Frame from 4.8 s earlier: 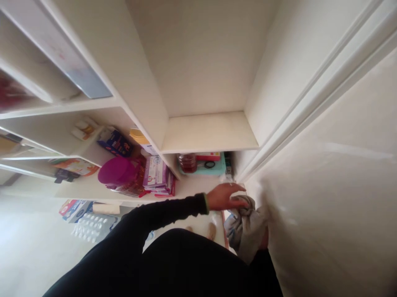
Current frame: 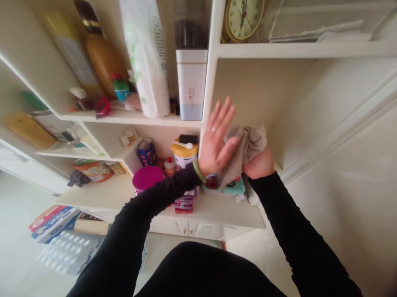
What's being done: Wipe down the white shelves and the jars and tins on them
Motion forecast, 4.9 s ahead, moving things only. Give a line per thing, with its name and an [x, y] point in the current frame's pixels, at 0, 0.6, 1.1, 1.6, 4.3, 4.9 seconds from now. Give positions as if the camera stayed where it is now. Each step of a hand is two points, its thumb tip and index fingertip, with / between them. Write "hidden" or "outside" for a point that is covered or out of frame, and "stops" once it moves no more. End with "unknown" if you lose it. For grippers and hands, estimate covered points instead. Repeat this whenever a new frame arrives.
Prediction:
grey cleaning cloth with blue trim: [244, 147] [260, 160] [342, 110] [346, 105] [350, 95] [318, 121]
left hand: [238, 138]/[242, 98] [245, 148]/[267, 144] [394, 100]/outside [393, 86]/outside [386, 77]/[367, 62] [353, 112]/[332, 93]
right hand: [252, 124]/[241, 129] [251, 150]/[250, 153] unknown

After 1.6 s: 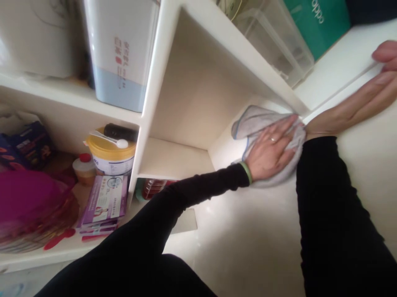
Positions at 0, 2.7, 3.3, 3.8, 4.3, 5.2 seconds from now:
grey cleaning cloth with blue trim: [267, 139] [267, 131] [247, 145] [228, 159] [279, 143] [211, 182]
left hand: [293, 135]/[294, 117] [286, 126]/[278, 111] [266, 144]/[258, 125] [242, 158]/[238, 140] [285, 150]/[299, 128] [220, 197]/[226, 198]

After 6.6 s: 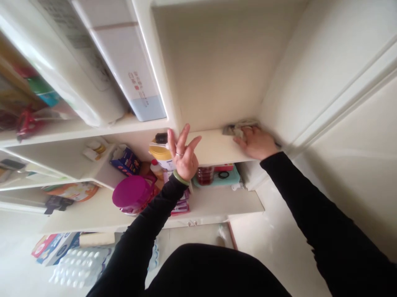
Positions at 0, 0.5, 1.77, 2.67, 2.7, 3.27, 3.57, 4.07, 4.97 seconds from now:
grey cleaning cloth with blue trim: [241, 129] [217, 151] [293, 234] [250, 131] [249, 131] [254, 137] [245, 127] [242, 126] [216, 132]
left hand: [191, 147]/[199, 138] [190, 148]/[198, 145] [193, 146]/[199, 145] [194, 147]/[197, 149] [192, 147]/[197, 149] [193, 150]/[196, 149] [189, 150]/[197, 151] [188, 150]/[197, 152] [182, 152]/[188, 144]
right hand: [236, 138]/[243, 129] [221, 163]/[217, 153] [290, 207]/[282, 191] [234, 135]/[243, 129] [234, 137]/[244, 131] [236, 142]/[249, 134] [229, 134]/[241, 127] [226, 129]/[241, 122] [208, 142]/[210, 136]

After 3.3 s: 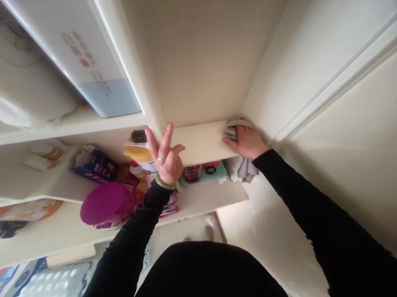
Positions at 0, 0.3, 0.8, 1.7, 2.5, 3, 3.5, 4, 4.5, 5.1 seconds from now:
grey cleaning cloth with blue trim: [239, 132] [231, 121] [227, 120] [202, 128] [229, 125] [243, 139] [233, 124] [201, 134] [189, 147] [192, 149]
left hand: [178, 149]/[182, 148] [174, 151]/[183, 151] [173, 151]/[183, 152] [165, 153]/[173, 144] [167, 152]/[171, 145] [169, 151]/[170, 147] [166, 151]/[172, 149] [170, 150]/[157, 140] [169, 151]/[162, 141] [171, 148]/[158, 136]
right hand: [223, 138]/[234, 129] [215, 129]/[227, 121] [211, 124]/[225, 116] [194, 139]/[195, 132] [216, 129]/[221, 123] [227, 145]/[236, 136] [218, 125]/[230, 119] [190, 138]/[187, 133] [178, 145]/[176, 144] [175, 141]/[174, 135]

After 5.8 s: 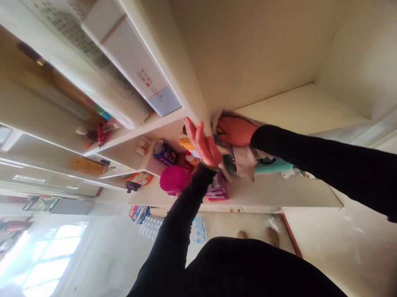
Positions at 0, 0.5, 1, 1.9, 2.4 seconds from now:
grey cleaning cloth with blue trim: [239, 147] [249, 156] [304, 247] [350, 159] [290, 126]
left hand: [209, 138]/[194, 120] [205, 144]/[199, 119] [214, 187]/[218, 161] [284, 168]/[302, 151] [233, 145]/[241, 126]
right hand: [217, 136]/[216, 128] [227, 156]/[218, 157] [305, 220]/[298, 221] [386, 124]/[383, 89] [236, 142]/[231, 131]

